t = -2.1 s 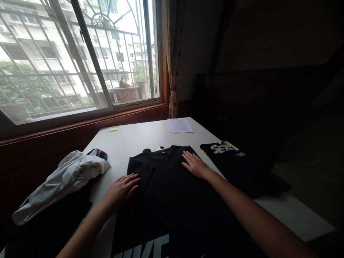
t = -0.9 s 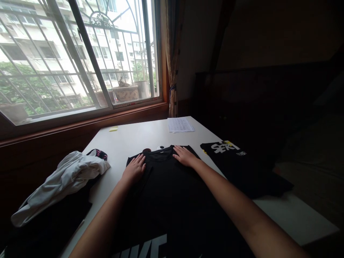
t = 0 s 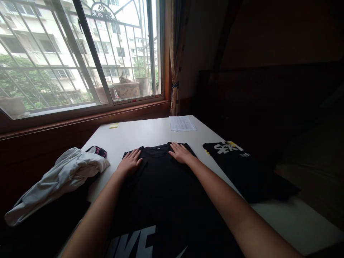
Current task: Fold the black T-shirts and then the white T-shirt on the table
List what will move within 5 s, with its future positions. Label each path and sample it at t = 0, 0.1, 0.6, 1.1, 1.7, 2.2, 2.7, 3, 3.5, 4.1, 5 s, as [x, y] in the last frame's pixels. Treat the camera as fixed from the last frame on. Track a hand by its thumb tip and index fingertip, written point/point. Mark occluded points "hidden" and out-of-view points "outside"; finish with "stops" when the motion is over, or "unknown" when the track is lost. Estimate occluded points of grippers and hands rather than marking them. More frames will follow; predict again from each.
black Nike T-shirt: [166, 211] [165, 210] [163, 206] [162, 204] [161, 199] [162, 198] [162, 198] [164, 199] [163, 198] [162, 194] [162, 194]
left hand: [142, 159]/[141, 151] [141, 158]/[140, 151] [139, 156]/[138, 149] [139, 154]/[137, 147] [139, 152]/[137, 145] [138, 152]/[137, 145] [138, 160]/[140, 151] [136, 176]/[137, 163] [137, 174]/[138, 161] [137, 166]/[138, 155] [137, 166]/[138, 155]
right hand: [169, 151]/[170, 144] [168, 151]/[170, 144] [166, 149]/[167, 142] [164, 148]/[166, 141] [164, 145]/[165, 139] [164, 145]/[165, 139] [173, 155]/[172, 146] [178, 161]/[176, 152] [178, 161]/[176, 151] [176, 155]/[174, 147] [176, 154]/[174, 146]

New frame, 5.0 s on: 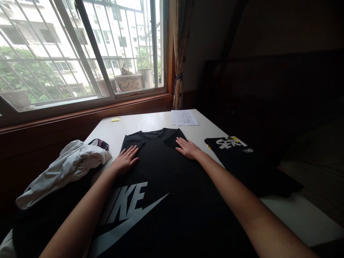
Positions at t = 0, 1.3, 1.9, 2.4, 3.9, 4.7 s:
right hand: [176, 148]/[175, 140] [177, 149]/[175, 141] [187, 152]/[188, 143] [216, 191]/[208, 172] [215, 212]/[206, 199] [219, 223]/[204, 207]

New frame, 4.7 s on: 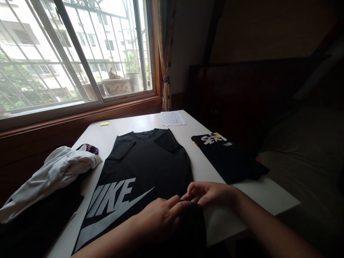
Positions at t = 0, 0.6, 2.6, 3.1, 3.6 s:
right hand: [202, 207]/[190, 196] [202, 217]/[191, 217] [189, 146]/[189, 144] [189, 140]/[188, 139] [206, 139]/[205, 139]

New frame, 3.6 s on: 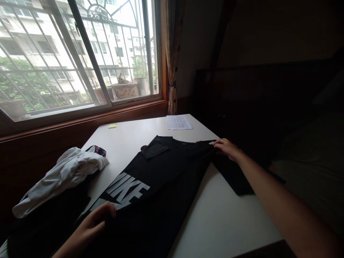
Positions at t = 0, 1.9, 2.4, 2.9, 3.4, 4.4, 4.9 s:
black Nike T-shirt: [154, 191] [147, 202] [139, 200] [139, 195] [140, 195] [144, 196] [144, 195]
right hand: [214, 146]/[213, 145] [239, 162]/[237, 158] [197, 141]/[197, 141] [191, 146]/[192, 146] [194, 149]/[196, 149] [190, 150]/[189, 147] [191, 152]/[189, 150]

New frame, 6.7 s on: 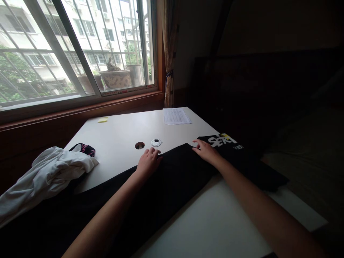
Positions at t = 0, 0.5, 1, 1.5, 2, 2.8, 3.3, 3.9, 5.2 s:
black Nike T-shirt: [138, 199] [138, 199] [140, 198] [140, 198] [139, 204] [139, 207] [143, 206] [167, 198] [170, 205]
left hand: [161, 157]/[161, 154] [162, 158]/[161, 158] [170, 157]/[174, 154] [190, 168]/[188, 157] [182, 181]/[184, 166] [106, 200]/[111, 184] [113, 199]/[117, 183] [117, 199]/[116, 186] [129, 233]/[131, 212]
right hand: [194, 149]/[192, 143] [212, 162]/[209, 154] [218, 168]/[216, 156] [219, 168]/[218, 157] [215, 166]/[217, 164] [211, 163]/[215, 158] [220, 153]/[218, 147] [246, 161]/[243, 157] [155, 187]/[148, 192]

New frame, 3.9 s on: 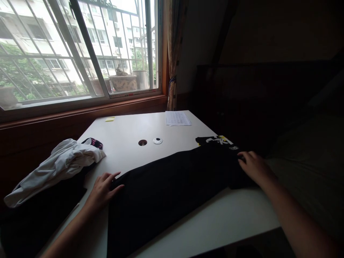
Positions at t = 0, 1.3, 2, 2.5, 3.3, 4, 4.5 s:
left hand: [122, 185]/[121, 174] [132, 209]/[134, 190] [121, 192]/[129, 182] [114, 178]/[116, 173] [111, 178]/[112, 171] stops
right hand: [239, 159]/[237, 156] [155, 176]/[149, 179] [150, 177]/[145, 171] [134, 206]/[135, 200] [122, 238]/[126, 234] [118, 181]/[117, 174] [116, 175]/[114, 174]

